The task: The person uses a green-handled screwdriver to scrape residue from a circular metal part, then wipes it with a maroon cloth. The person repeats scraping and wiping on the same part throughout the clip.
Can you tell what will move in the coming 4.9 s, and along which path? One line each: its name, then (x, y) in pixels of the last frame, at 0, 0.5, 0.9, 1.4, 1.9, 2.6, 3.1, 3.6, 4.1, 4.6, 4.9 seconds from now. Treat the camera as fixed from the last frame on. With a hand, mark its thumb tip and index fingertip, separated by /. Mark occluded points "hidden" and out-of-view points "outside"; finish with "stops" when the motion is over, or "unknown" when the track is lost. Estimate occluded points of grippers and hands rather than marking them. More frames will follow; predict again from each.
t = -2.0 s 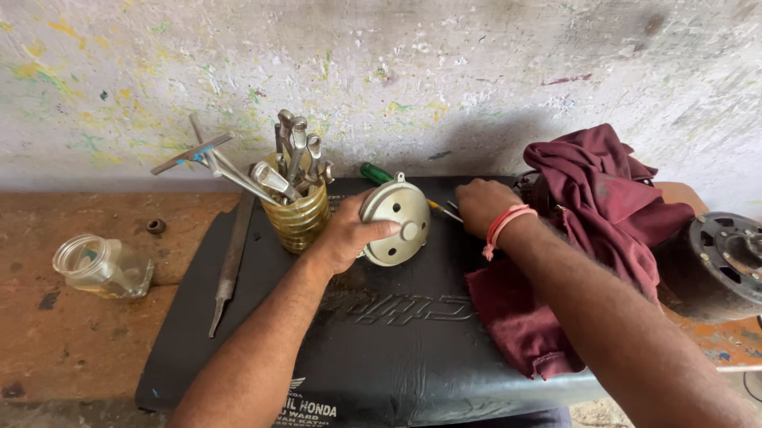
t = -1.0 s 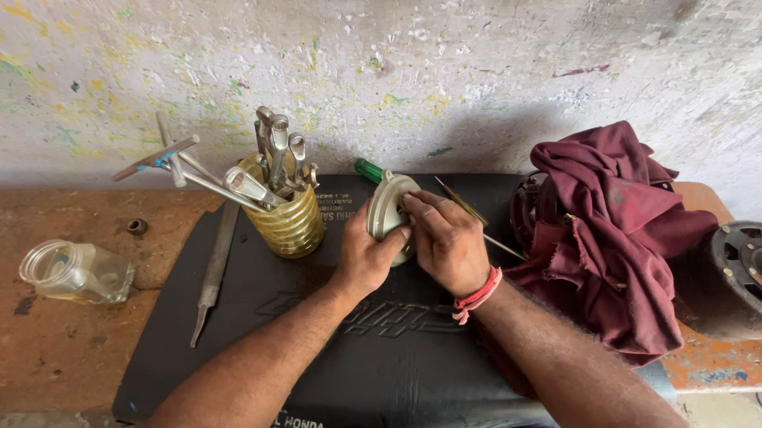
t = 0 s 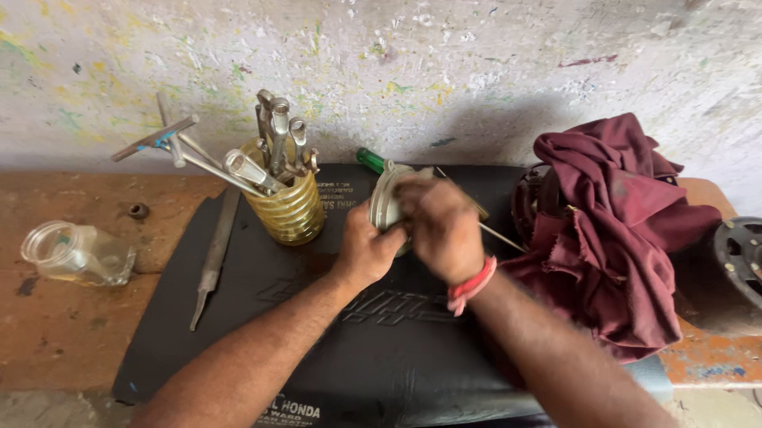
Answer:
small piece of sandpaper: (416, 177) (410, 174) (419, 172) (411, 173) (408, 178) (417, 186) (417, 190) (426, 189) (416, 180) (425, 174) (422, 172)

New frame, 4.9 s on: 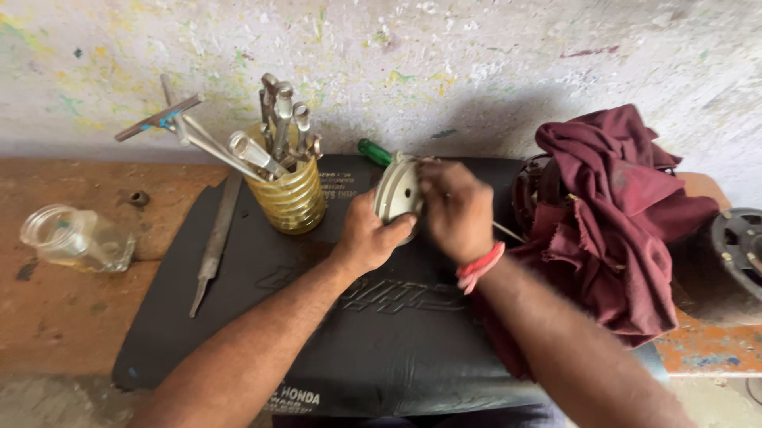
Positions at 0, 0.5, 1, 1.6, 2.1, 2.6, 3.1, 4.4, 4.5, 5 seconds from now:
round silver metal cover with holes: (399, 199) (412, 237) stops
small piece of sandpaper: (429, 163) (499, 197) (444, 202) (428, 195) (431, 260) (427, 266) (429, 269) (420, 269) hidden hidden
left hand: (406, 216)/(410, 199) (408, 207)/(413, 197) (395, 200)/(391, 184) (394, 210)/(396, 199) (394, 212)/(394, 204) (394, 215)/(395, 206) stops
right hand: (427, 181)/(420, 174) (515, 168)/(502, 168) (439, 207)/(445, 186) (416, 201)/(434, 202) (419, 206)/(434, 205) (421, 213)/(435, 212) (421, 212)/(434, 214) (422, 214)/(426, 200) (420, 200)/(425, 186) (417, 190)/(423, 179)

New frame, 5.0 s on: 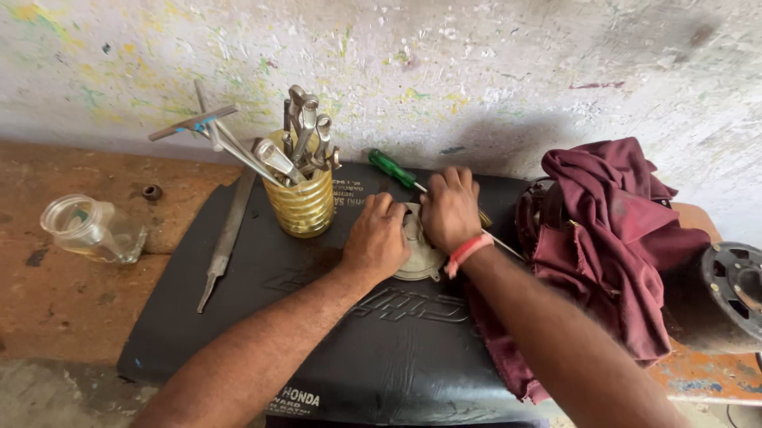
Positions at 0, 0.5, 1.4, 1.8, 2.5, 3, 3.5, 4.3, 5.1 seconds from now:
left hand: (397, 229)/(398, 217) (398, 226)/(399, 215) (395, 239)/(375, 197) (385, 267)/(379, 230) (431, 288)/(398, 200) (425, 291)/(395, 200) (429, 281)/(399, 193) (420, 329)/(393, 225) (428, 288)/(393, 196)
right hand: (422, 202)/(429, 192) (423, 196)/(429, 184) (428, 177)/(398, 185) (414, 219)/(411, 204) (427, 209)/(426, 191) (424, 210)/(425, 192) (425, 208)/(426, 190) (431, 204)/(429, 191) (430, 201)/(428, 189)

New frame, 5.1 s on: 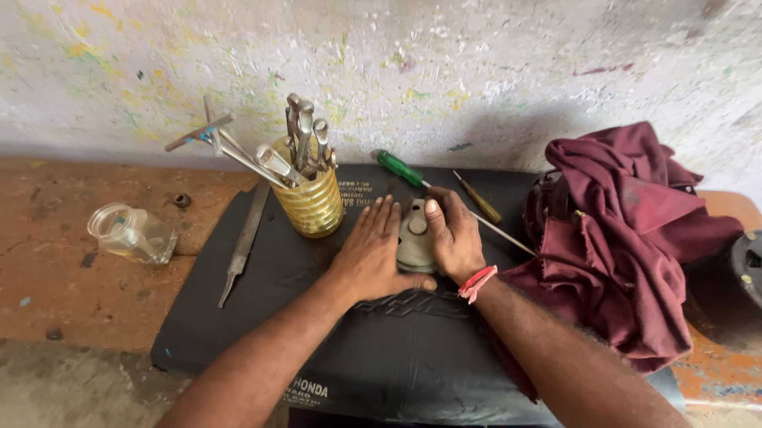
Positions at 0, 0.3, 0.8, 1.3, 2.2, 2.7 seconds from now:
left hand: (432, 288)/(397, 199) (430, 322)/(398, 217) (433, 318)/(401, 216) (436, 321)/(400, 218) (430, 281)/(401, 194) (428, 288)/(401, 198)

